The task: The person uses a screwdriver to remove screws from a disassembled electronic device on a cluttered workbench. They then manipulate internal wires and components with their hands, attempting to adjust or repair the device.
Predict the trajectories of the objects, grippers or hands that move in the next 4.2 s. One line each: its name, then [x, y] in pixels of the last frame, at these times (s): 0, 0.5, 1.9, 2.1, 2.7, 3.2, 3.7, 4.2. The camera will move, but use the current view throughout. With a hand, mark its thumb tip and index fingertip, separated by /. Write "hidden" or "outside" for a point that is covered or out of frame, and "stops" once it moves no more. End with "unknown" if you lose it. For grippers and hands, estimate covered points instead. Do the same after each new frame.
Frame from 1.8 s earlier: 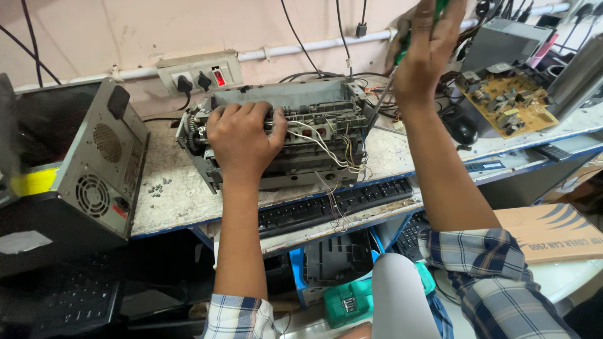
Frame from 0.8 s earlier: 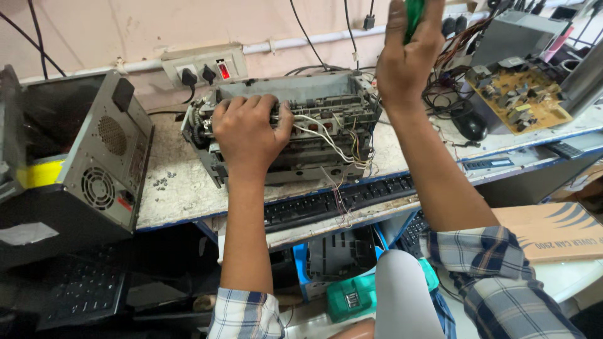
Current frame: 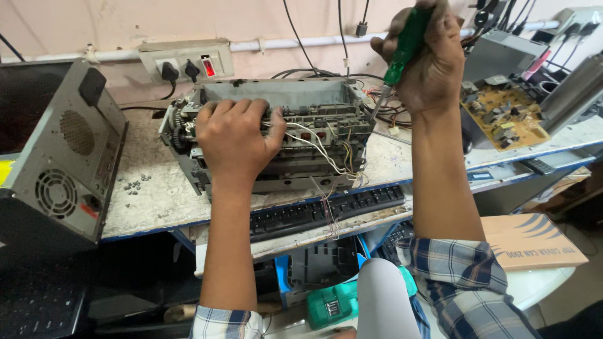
green-handled screwdriver: [392, 75] [386, 66] [377, 69] [383, 69] [383, 65] [385, 65] [375, 65] [381, 67]
right hand: [441, 10]/[416, 12] [395, 6]/outside [398, 5]/[388, 14] [410, 8]/[397, 17] [405, 14]/[403, 17] [395, 16]/[403, 31] [393, 17]/[394, 31] [402, 19]/[395, 33]

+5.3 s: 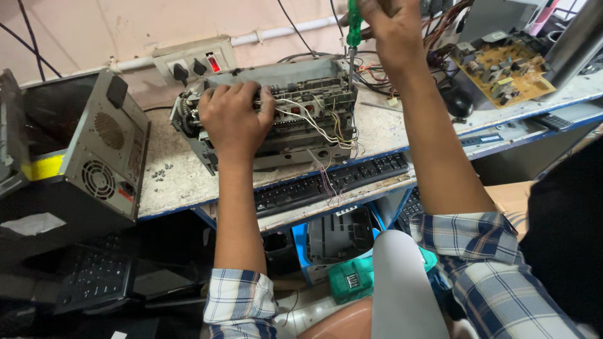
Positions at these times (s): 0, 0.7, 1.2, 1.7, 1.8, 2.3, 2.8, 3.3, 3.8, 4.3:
green-handled screwdriver: [353, 38] [371, 16] outside [268, 15] [280, 12] [368, 73] [409, 101] [399, 102] [384, 109] [384, 109]
left hand: [264, 88]/[256, 93] [262, 88]/[254, 93] [269, 92]/[253, 79] [261, 92]/[256, 80] [259, 91]/[255, 79] [235, 106]/[224, 79] [183, 186]/[163, 166] [200, 161]/[181, 134] [208, 167]/[197, 145] [209, 158]/[203, 148]
right hand: outside/[350, 1] outside/[393, 2] outside outside outside [417, 64]/[425, 57] [423, 86]/[435, 83] [402, 108]/[413, 102] [358, 83]/[357, 75] [270, 140]/[248, 86]

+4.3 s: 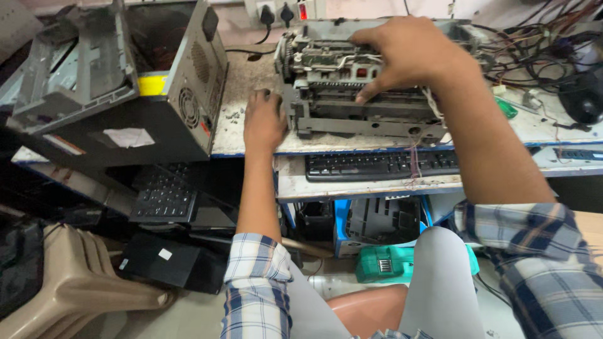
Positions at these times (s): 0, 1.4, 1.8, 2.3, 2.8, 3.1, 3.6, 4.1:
printer fuser assembly with white wires: [372, 64] [541, 1] [533, 39] [531, 73] [512, 87] [516, 83] [519, 77] [524, 51]
left hand: [282, 110]/[278, 99] [276, 118]/[271, 99] [273, 119]/[270, 96] [272, 116]/[269, 95] [274, 117]/[270, 90] [276, 114]/[274, 92] [277, 115]/[276, 97] [278, 114]/[274, 97]
right hand: [364, 103]/[356, 40] [509, 52]/outside [504, 77]/[542, 24] [478, 83]/[493, 42] [485, 123]/[496, 112] [512, 121]/[549, 87] [533, 98]/[533, 91] [549, 95]/[555, 84]

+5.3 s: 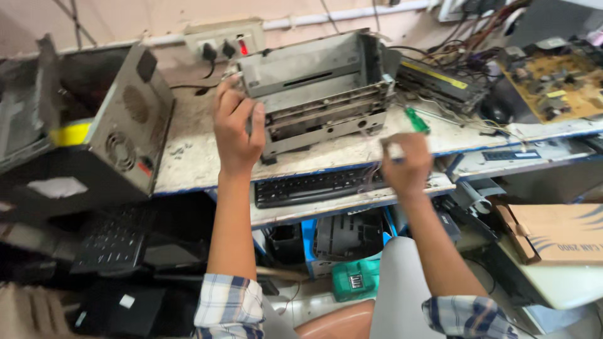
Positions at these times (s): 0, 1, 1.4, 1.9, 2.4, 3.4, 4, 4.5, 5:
left hand: [259, 105]/[257, 107] [255, 109]/[258, 104] [258, 136]/[260, 110] [272, 143]/[270, 120] [266, 144]/[266, 131] [260, 137]/[267, 123] [256, 134]/[264, 124] [258, 134]/[265, 125] [268, 129]/[268, 111]
right hand: [384, 146]/[385, 143] [319, 144]/[308, 130] [322, 145]/[312, 132] [323, 144]/[313, 134] [322, 145]/[313, 134] [336, 143]/[350, 128] [390, 127]/[393, 126] stops

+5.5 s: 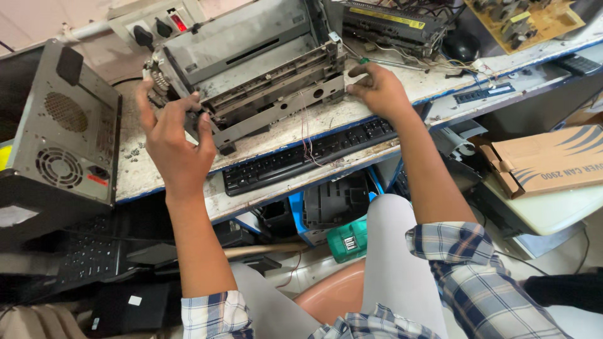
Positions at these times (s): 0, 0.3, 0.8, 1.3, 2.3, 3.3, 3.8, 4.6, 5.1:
thin metal rod tool: [396, 64] [396, 64] [396, 64] [396, 64] [396, 64] [417, 118] [375, 122] [369, 112] [342, 141]
left hand: [204, 116]/[198, 106] [202, 111]/[195, 108] [261, 127]/[249, 114] [256, 124]/[249, 112] [247, 134]/[233, 114] [259, 125]/[237, 78] [262, 119]/[256, 103] [263, 116]/[257, 108] [266, 120]/[261, 101]
right hand: [349, 92]/[351, 76] [337, 104]/[349, 84] [329, 109]/[357, 95] [330, 105]/[353, 92] [395, 78]/[396, 70] [412, 115]/[401, 118] [351, 111]/[354, 103] [343, 108]/[345, 102] [335, 120]/[332, 119]

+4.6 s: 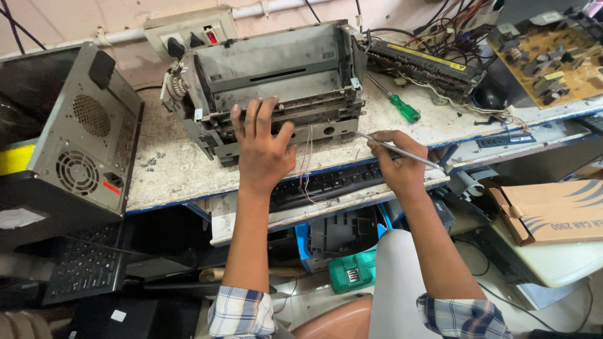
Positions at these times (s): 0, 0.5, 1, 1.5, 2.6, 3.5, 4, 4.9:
thin metal rod tool: [401, 152] [371, 177] [395, 133] [387, 162] [400, 148] [401, 162] [365, 142] [356, 137]
left hand: [291, 141]/[287, 133] [293, 145]/[292, 127] [291, 141]/[292, 127] [293, 144]/[293, 128] [292, 141]/[292, 129] [261, 138]/[263, 132] [261, 147]/[257, 135] [257, 144]/[262, 136]
right hand: [371, 142]/[374, 137] [361, 153]/[358, 152] [372, 129]/[379, 129] [366, 143]/[370, 144] [371, 137]/[368, 127] [392, 168]/[396, 153] [368, 141]/[369, 137] [364, 136]/[364, 135]

